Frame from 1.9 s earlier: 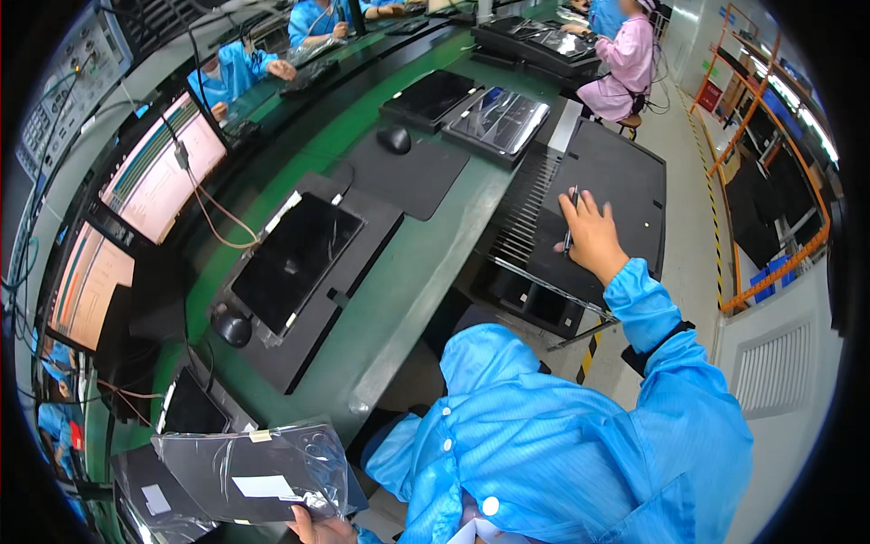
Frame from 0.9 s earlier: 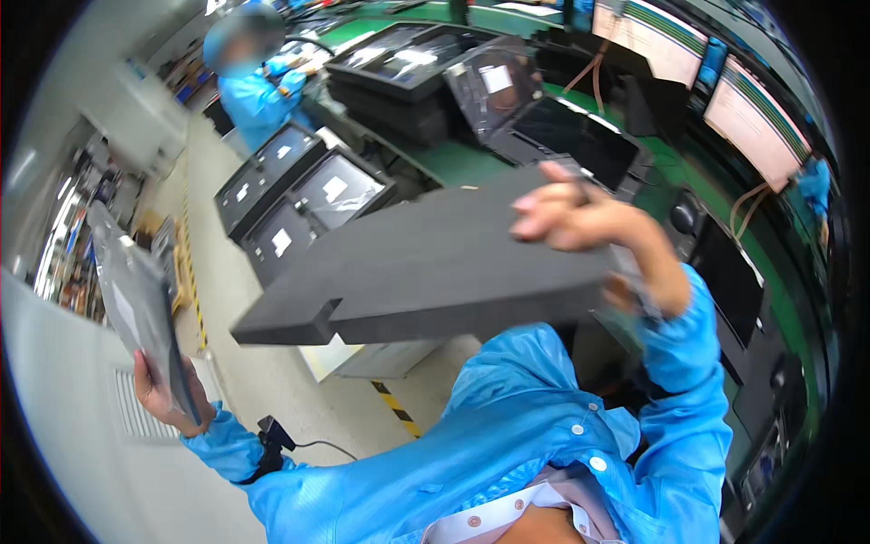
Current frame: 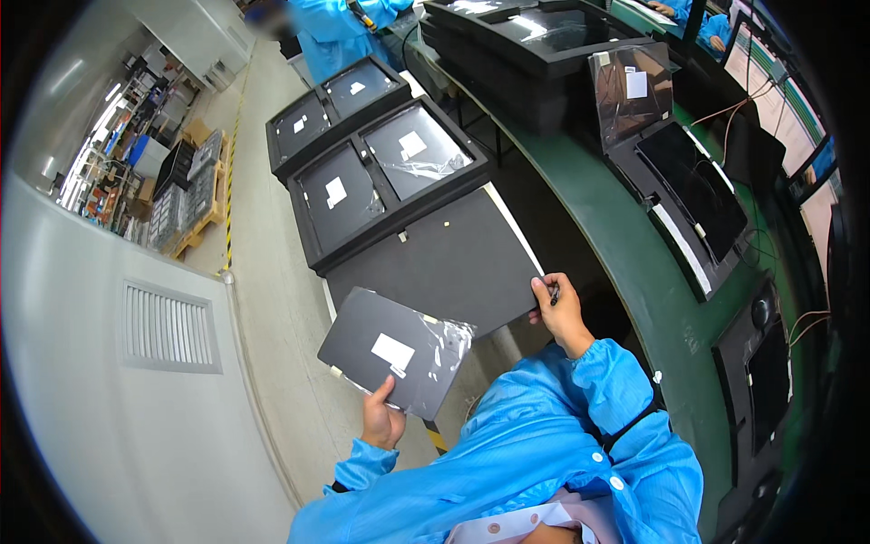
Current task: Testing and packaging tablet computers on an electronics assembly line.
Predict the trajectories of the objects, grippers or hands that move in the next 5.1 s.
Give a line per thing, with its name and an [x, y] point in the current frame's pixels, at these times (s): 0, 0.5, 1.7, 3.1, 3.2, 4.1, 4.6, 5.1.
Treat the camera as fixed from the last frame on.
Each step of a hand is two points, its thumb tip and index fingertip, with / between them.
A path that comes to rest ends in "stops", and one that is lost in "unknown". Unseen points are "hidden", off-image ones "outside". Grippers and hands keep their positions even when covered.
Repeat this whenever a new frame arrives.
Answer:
black foam tray: [435, 272] [439, 267] [580, 309] stops
tablet in plastic film: [397, 351] [374, 333] [476, 266] stops
tablet in plastic film: [769, 381] [769, 381] [769, 381] [378, 310] [419, 295] stops
tablet in plastic film: [693, 188] [693, 188] [693, 188] [693, 188] [693, 188] [609, 61] [580, 36] [597, 38]
black and silver pen: [553, 291] [538, 294] [692, 342] stops
left hand: [388, 376]/[390, 359] [363, 358]/[361, 338] [581, 360]/[590, 346] [342, 298]/[334, 301] [353, 302]/[311, 275] [591, 24]/[588, 25] outside [678, 263]/[690, 229]
right hand: [531, 280]/[538, 283] [517, 277]/[528, 283] [770, 444]/[779, 432] [749, 349]/[760, 330] [744, 333]/[756, 313] [777, 325]/[796, 303] [760, 356]/[782, 342] [750, 290]/[769, 281]

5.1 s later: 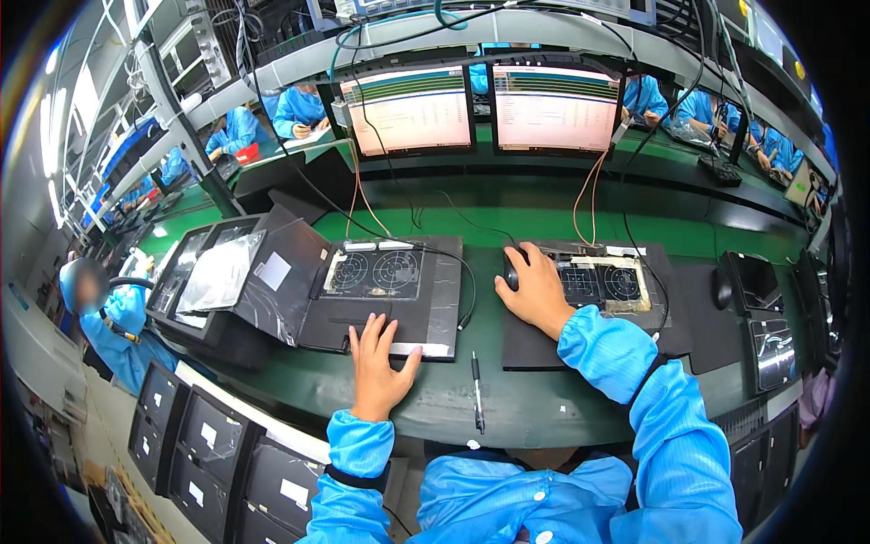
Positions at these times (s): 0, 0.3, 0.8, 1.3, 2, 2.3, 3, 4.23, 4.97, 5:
tablet in plastic film: [772, 354] [772, 354] [772, 354] [772, 354] [772, 354] [773, 345] [397, 374] [360, 374] [372, 282] [372, 283]
black USB cable: [472, 283] [472, 283] [472, 283] [472, 283] [472, 283] [472, 283] [472, 283] [480, 318] [472, 255] [472, 255]
left hand: [415, 352]/[395, 323] [429, 363]/[401, 327] [428, 363]/[399, 326] [429, 363]/[401, 326] [385, 359]/[380, 326] [395, 357]/[383, 324] [403, 401]/[402, 379] [369, 400]/[373, 381] [383, 296]/[405, 301] [386, 302]/[411, 310]
right hand: [500, 281]/[511, 249] [504, 279]/[512, 250] [503, 277]/[519, 250] [504, 277]/[517, 251] [740, 333]/[756, 333] [747, 359]/[761, 352] [523, 328]/[514, 309] [454, 378]/[449, 364] [433, 322]/[433, 278] [433, 324]/[433, 280]

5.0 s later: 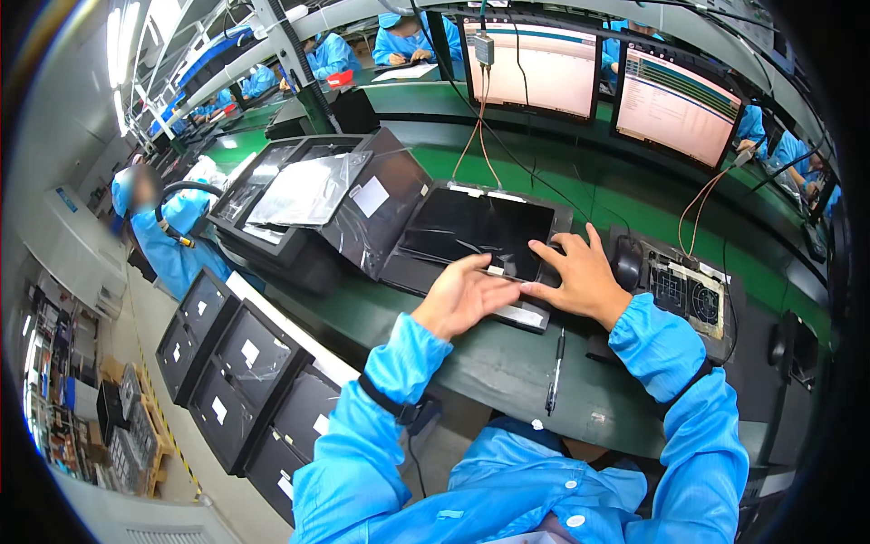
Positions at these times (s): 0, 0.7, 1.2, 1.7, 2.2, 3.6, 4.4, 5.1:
tablet in plastic film: [377, 204] [374, 202] [395, 186] [579, 298] [668, 423] [579, 368] [557, 419] [564, 444]
black USB cable with white tip: [734, 326] [734, 326] [734, 326] [734, 326] [734, 326] [734, 326] [732, 369] [717, 376]
left hand: [488, 255]/[508, 269] [366, 231]/[363, 226] [379, 230]/[376, 217] [490, 352]/[510, 345] [616, 453]/[635, 417] [528, 390]/[549, 368] [495, 442]/[488, 421] [496, 466]/[486, 444]
right hand: [530, 290]/[539, 245] [462, 277]/[457, 246] [453, 278]/[453, 241] [652, 289]/[635, 264] [718, 331]/[706, 321] [734, 357]/[742, 328] [690, 407]/[695, 392] [653, 435]/[649, 426]

